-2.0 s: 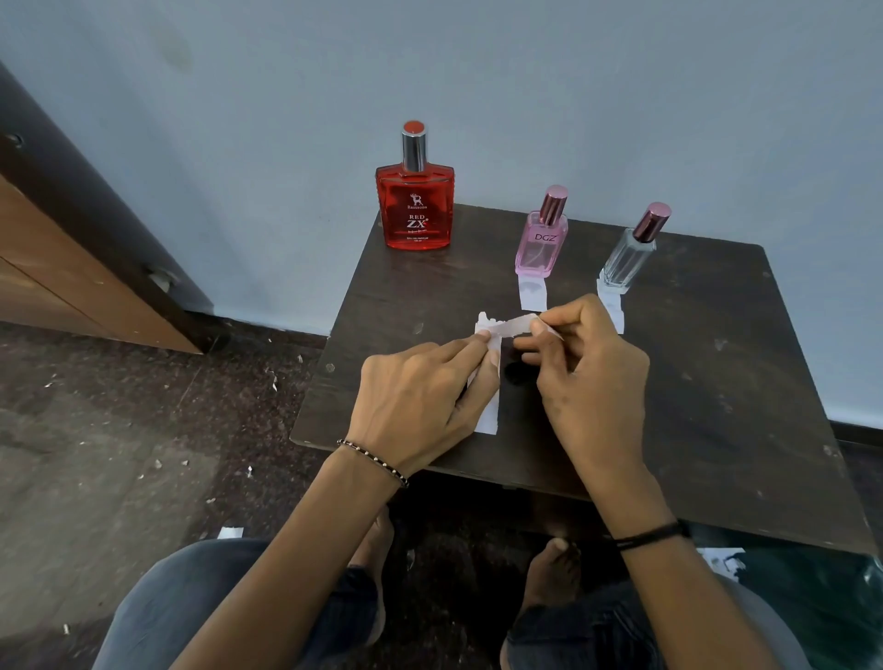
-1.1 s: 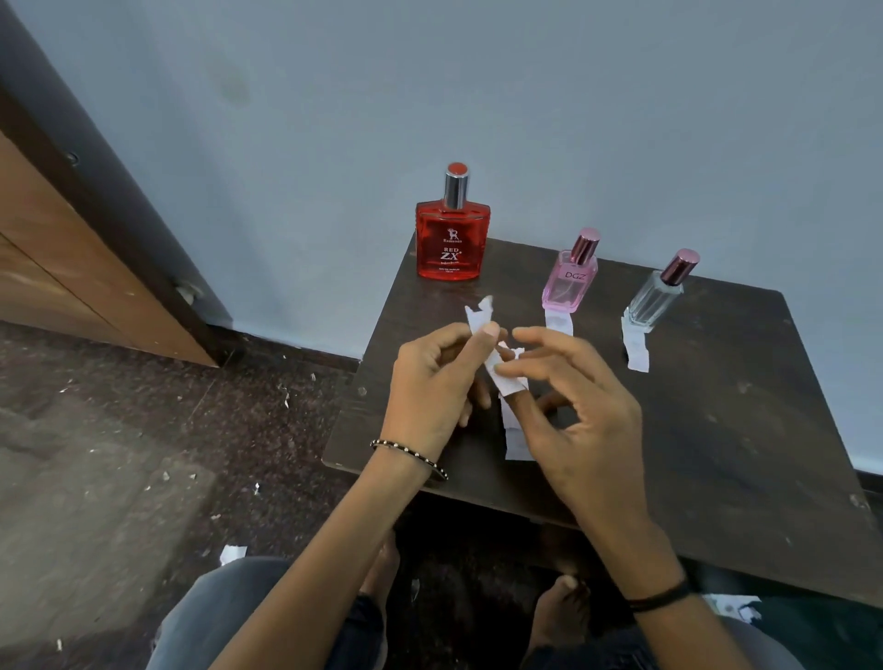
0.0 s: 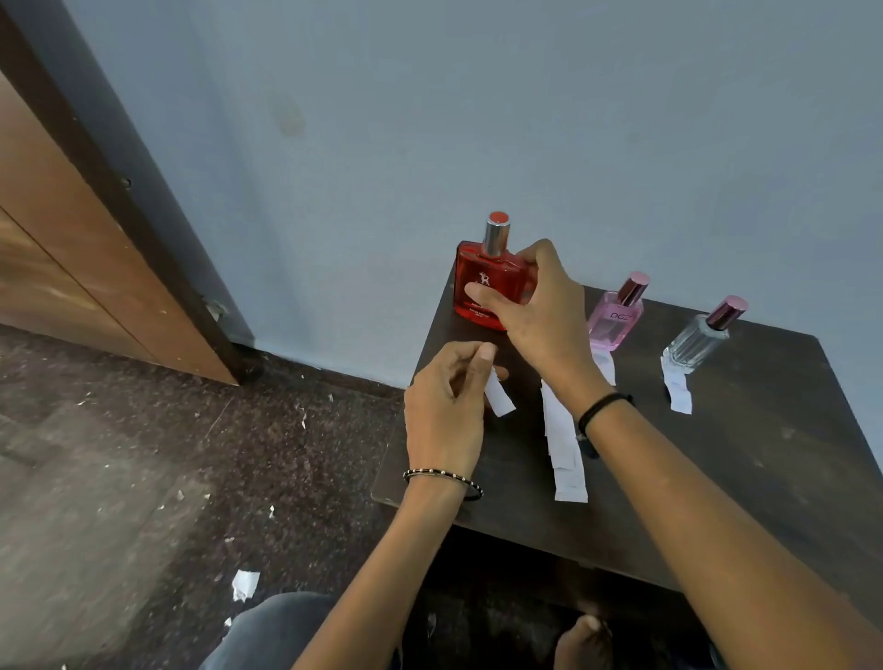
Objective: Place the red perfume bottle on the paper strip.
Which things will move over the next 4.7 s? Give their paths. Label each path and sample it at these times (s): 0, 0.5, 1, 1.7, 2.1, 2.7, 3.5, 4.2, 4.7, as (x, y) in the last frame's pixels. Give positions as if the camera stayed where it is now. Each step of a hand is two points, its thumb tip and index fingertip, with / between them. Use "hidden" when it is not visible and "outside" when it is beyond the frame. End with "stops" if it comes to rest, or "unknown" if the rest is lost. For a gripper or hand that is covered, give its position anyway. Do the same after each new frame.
red perfume bottle: (491, 286) (589, 400) (575, 446) (573, 425) (568, 444) (607, 445) (579, 443) (601, 432) (614, 443)
silver cap with red top: (495, 235) (607, 309) (559, 363) (544, 361) (542, 363) (513, 349) (531, 365) (525, 362) (515, 352)
small white paper strip: (494, 388) (513, 371) hidden hidden hidden (519, 373) (543, 385) (538, 378) (527, 370)
left hand: (487, 343)/(496, 349) (499, 349)/(506, 335) (545, 339)/(554, 368) (537, 330)/(548, 356) (539, 332)/(549, 364) (506, 317)/(525, 340) (527, 337)/(541, 360) (519, 334)/(538, 359) (503, 323)/(528, 344)
right hand: (468, 284)/(509, 265) (580, 385)/(586, 339) (555, 435)/(551, 390) (537, 432)/(558, 364) (538, 434)/(543, 399) (620, 415)/(559, 366) (536, 471)/(561, 365) (543, 456)/(616, 361) (622, 389)/(563, 390)

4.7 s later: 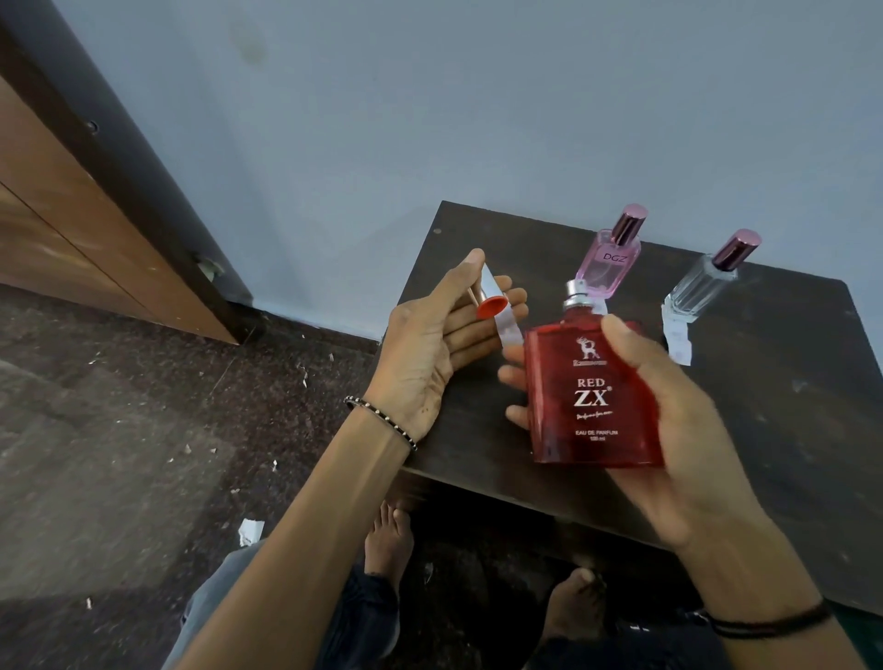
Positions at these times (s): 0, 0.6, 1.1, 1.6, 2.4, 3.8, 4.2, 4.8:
red perfume bottle: (590, 392) (545, 418) (557, 432) (576, 444) (804, 426) (844, 303) (833, 303) (831, 307)
silver cap with red top: (487, 294) (523, 316) (546, 343) (529, 328) (861, 327) outside outside outside
small white paper strip: (504, 316) hidden hidden hidden (674, 371) (780, 364) stops
left hand: (476, 263)/(507, 289) (527, 288)/(538, 324) (548, 321)/(551, 353) (412, 497)/(425, 504) (671, 358)/(686, 344) (791, 361)/(758, 343) (767, 337)/(776, 355) (751, 388)/(760, 400)
right hand: (601, 332)/(538, 336) (552, 350)/(527, 357) (565, 364)/(558, 372) (583, 374)/(584, 381) (812, 376)/(801, 351) (857, 297)/(858, 264) (846, 315)/(850, 271) (862, 378)/outside

